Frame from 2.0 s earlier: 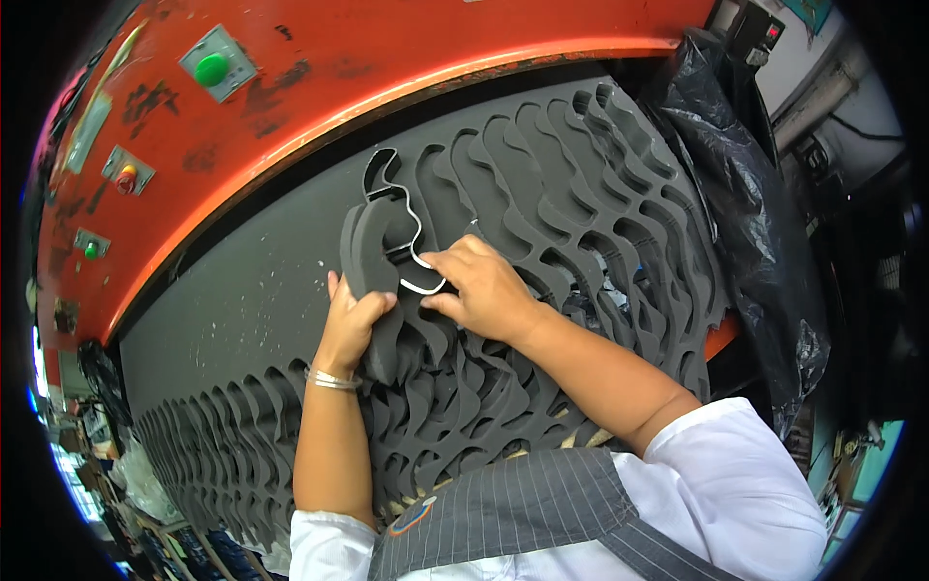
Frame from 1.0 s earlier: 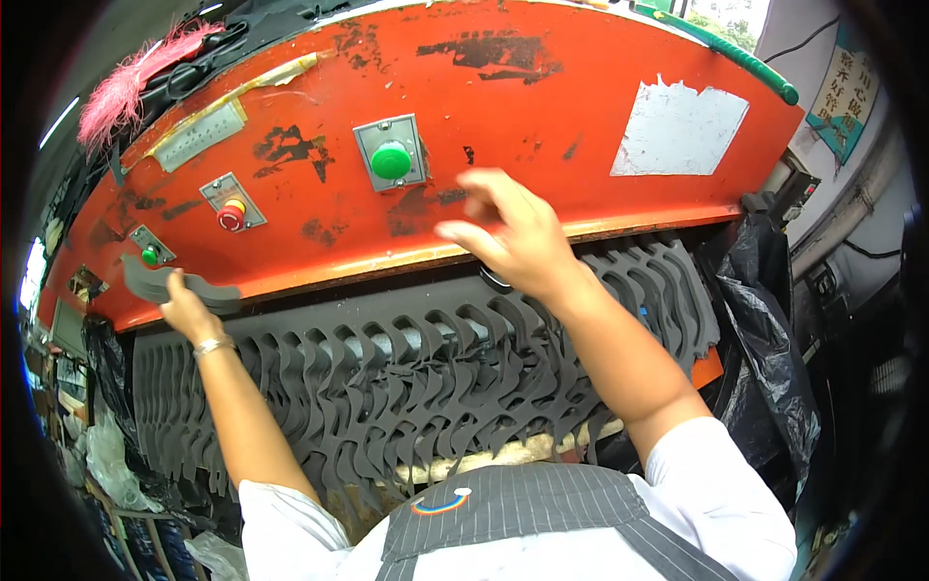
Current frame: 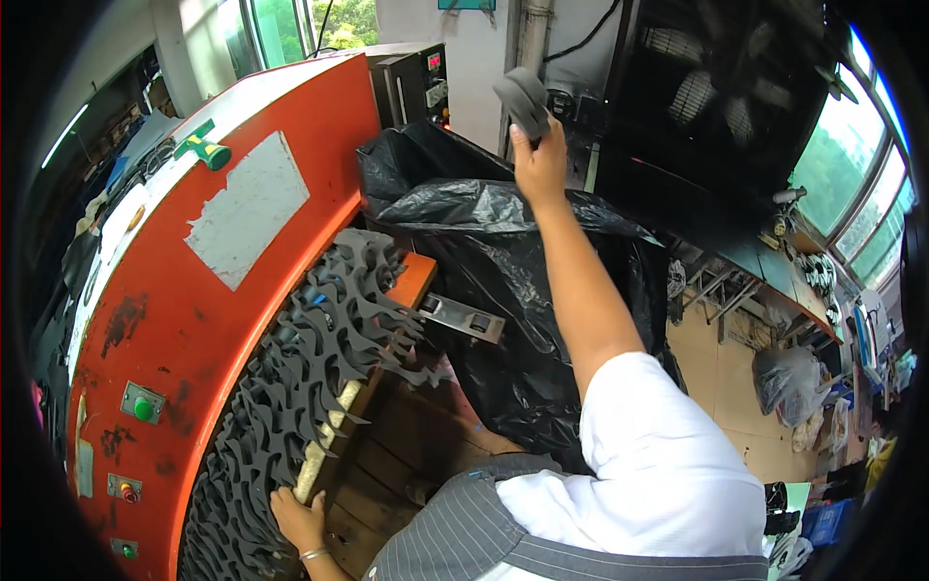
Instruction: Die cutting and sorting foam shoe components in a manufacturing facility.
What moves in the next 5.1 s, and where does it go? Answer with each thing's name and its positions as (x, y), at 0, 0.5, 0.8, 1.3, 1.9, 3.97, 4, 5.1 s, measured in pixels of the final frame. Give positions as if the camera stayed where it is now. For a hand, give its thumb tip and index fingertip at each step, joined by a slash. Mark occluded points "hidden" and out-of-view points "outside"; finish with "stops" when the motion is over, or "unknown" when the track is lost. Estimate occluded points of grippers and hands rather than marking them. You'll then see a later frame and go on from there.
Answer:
curved metal cutting die: hidden hidden hidden (244, 369) (217, 419) hidden hidden hidden
large gray foam sheet with cutouts: (283, 399) (270, 426) (270, 468) (209, 456) (160, 528) (160, 528) (160, 528) (259, 460)
curved gray foam cutouts: (524, 105) (553, 227) hidden hidden hidden hidden hidden hidden
curved gray foam cutouts: hidden hidden hidden hidden hidden (193, 563) (205, 561) (461, 225)
left hand: (321, 500)/(292, 497) (325, 498)/(293, 498) (343, 501)/(314, 503) (317, 530)/(316, 514) (204, 417)/(209, 410) (189, 563)/(186, 555) (208, 565)/(206, 554) (318, 540)/(291, 544)
right hand: (510, 142)/(529, 118) (543, 265)/(559, 260) (443, 237)/(452, 210) (239, 403)/(245, 380) (251, 455)/(226, 428) (165, 505)/(169, 504) (169, 542)/(172, 544) (450, 275)/(469, 255)

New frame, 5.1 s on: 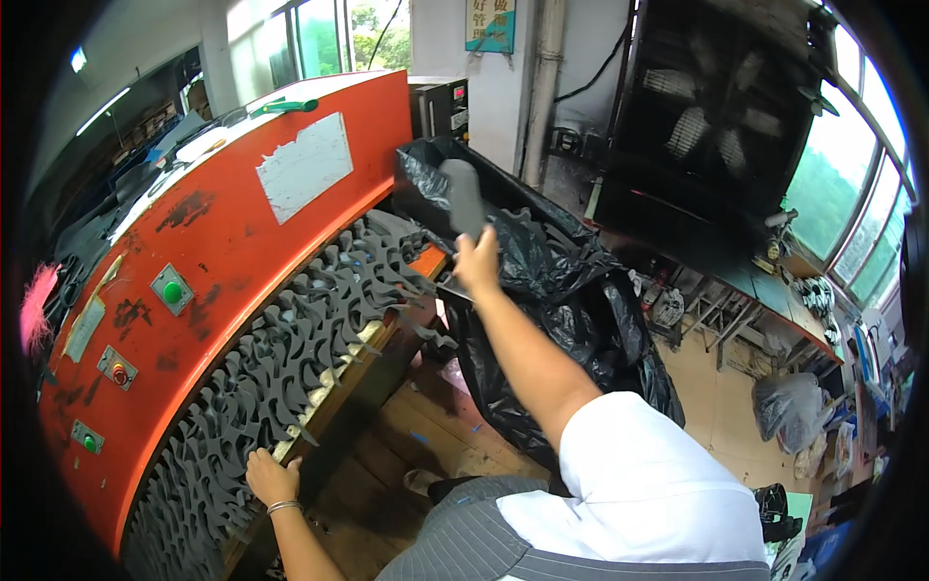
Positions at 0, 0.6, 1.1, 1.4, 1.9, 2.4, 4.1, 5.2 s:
curved metal cutting die: hidden hidden (238, 335) (214, 338) (200, 340) (222, 338) hidden hidden
large gray foam sheet with cutouts: (261, 378) (254, 409) (263, 409) stops
stack of curved gray foam cutouts: hidden hidden hidden hidden (166, 381) (216, 369) (145, 401) outside
left hand: (294, 468)/(267, 464) (305, 480)/(284, 476) (198, 345)/(210, 345) (197, 334)/(214, 329) (177, 384)/(172, 380) (224, 371)/(224, 366) (161, 412)/(151, 408) outside
right hand: (452, 239)/(469, 229) (305, 235)/(314, 213) (246, 334)/(251, 325) (227, 374)/(226, 362) (209, 361)/(222, 356) (241, 372)/(231, 347) (213, 308)/(220, 300) unknown

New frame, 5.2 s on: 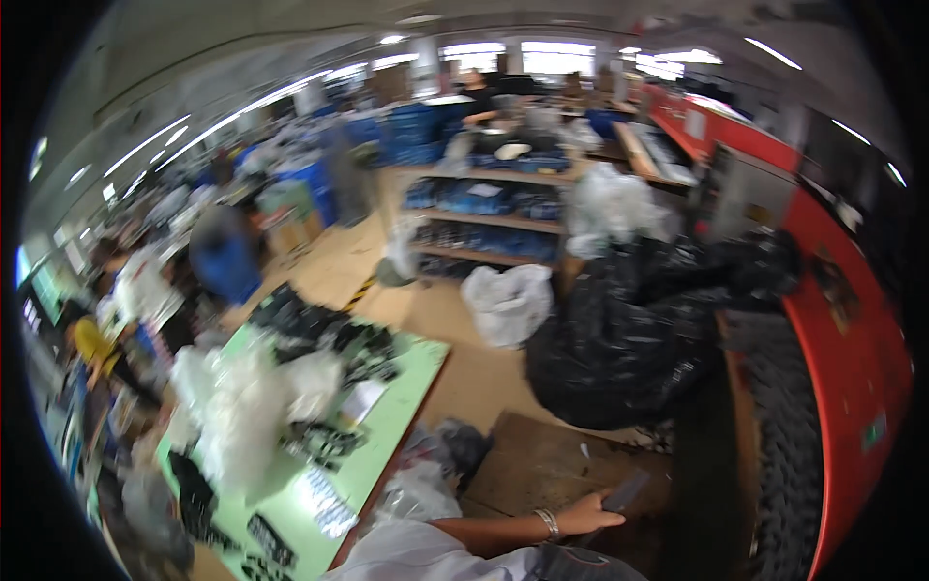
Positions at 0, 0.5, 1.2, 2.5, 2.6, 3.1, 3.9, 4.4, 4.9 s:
large gray foam sheet with cutouts: (784, 450) (773, 487) (720, 504) stops
stack of curved gray foam cutouts: (621, 497) (657, 527) (710, 569) outside hidden outside hidden hidden hidden
left hand: (625, 518)/(628, 501) (655, 547)/(655, 536) outside/(700, 580) unknown

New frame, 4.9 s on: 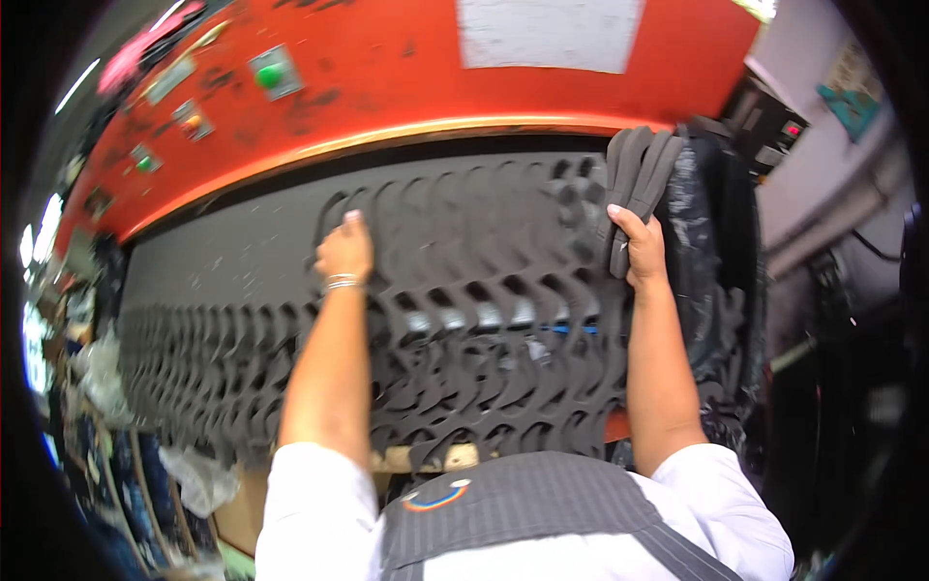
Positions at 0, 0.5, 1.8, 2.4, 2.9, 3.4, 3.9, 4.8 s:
stack of curved gray foam cutouts: (636, 192) (535, 192) (538, 184) (817, 361) (692, 371) (751, 412) (750, 332) hidden
large black plastic bag: (718, 261) (718, 261) (718, 261) (718, 261) (718, 261) (718, 261) (740, 368) (784, 487)
left hand: (360, 215)/(346, 235) (379, 233)/(364, 232) (380, 242)/(364, 243) (427, 215)/(421, 215) (664, 347)/(649, 321) (747, 288)/(711, 252) (699, 392)/(698, 390) (745, 448)/(749, 438)
right hand: (615, 206)/(612, 193) (517, 208)/(539, 206) (533, 212)/(540, 222) (807, 363)/(804, 323) (689, 400)/(693, 375) (731, 444)/(741, 406) (743, 362)/(754, 342) (802, 493)/(800, 496)

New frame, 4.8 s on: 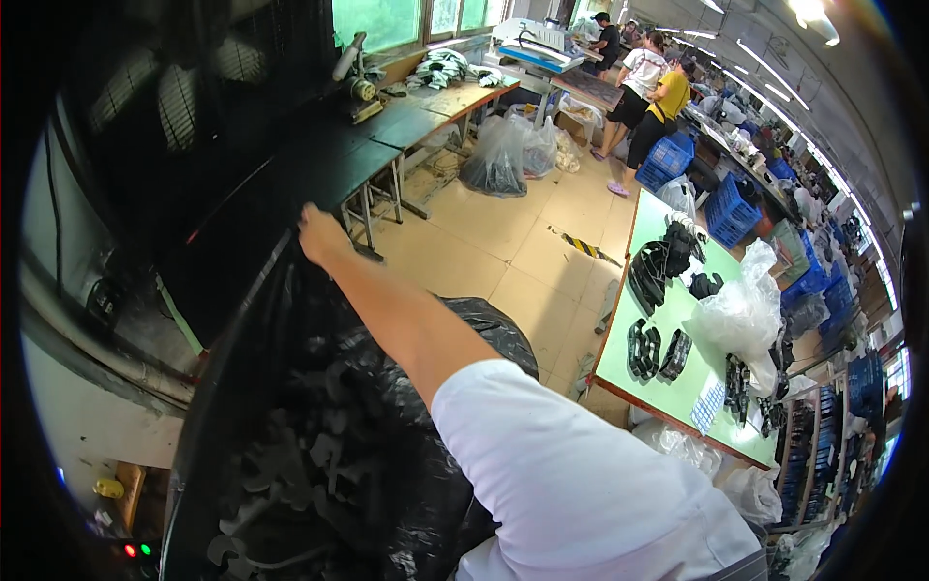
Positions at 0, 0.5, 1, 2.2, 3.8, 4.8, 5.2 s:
large black plastic bag: (334, 436) outside outside stops
right hand: (297, 224)/(302, 219) (114, 249)/(118, 231) unknown

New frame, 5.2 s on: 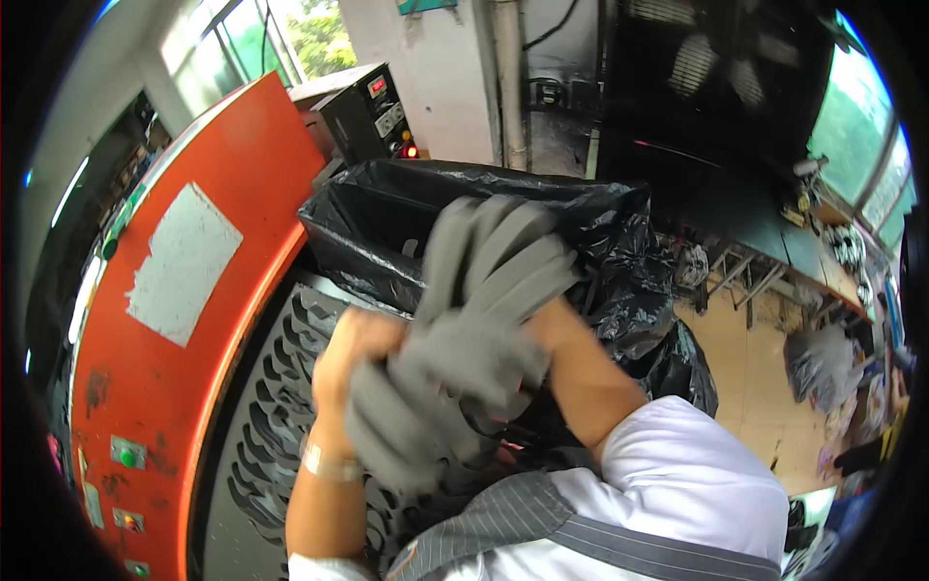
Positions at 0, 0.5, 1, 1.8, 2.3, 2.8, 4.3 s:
bundle of gray foam cutouts: (428, 399) (508, 257) hidden hidden hidden hidden hidden
bundle of gray foam cutouts: (496, 264) (601, 231) hidden hidden hidden hidden hidden
left hand: (430, 365)/(408, 338) (537, 320)/(521, 318) outside unknown
right hand: (480, 355)/(470, 281) (590, 223)/(608, 195) (487, 282)/(493, 265) unknown

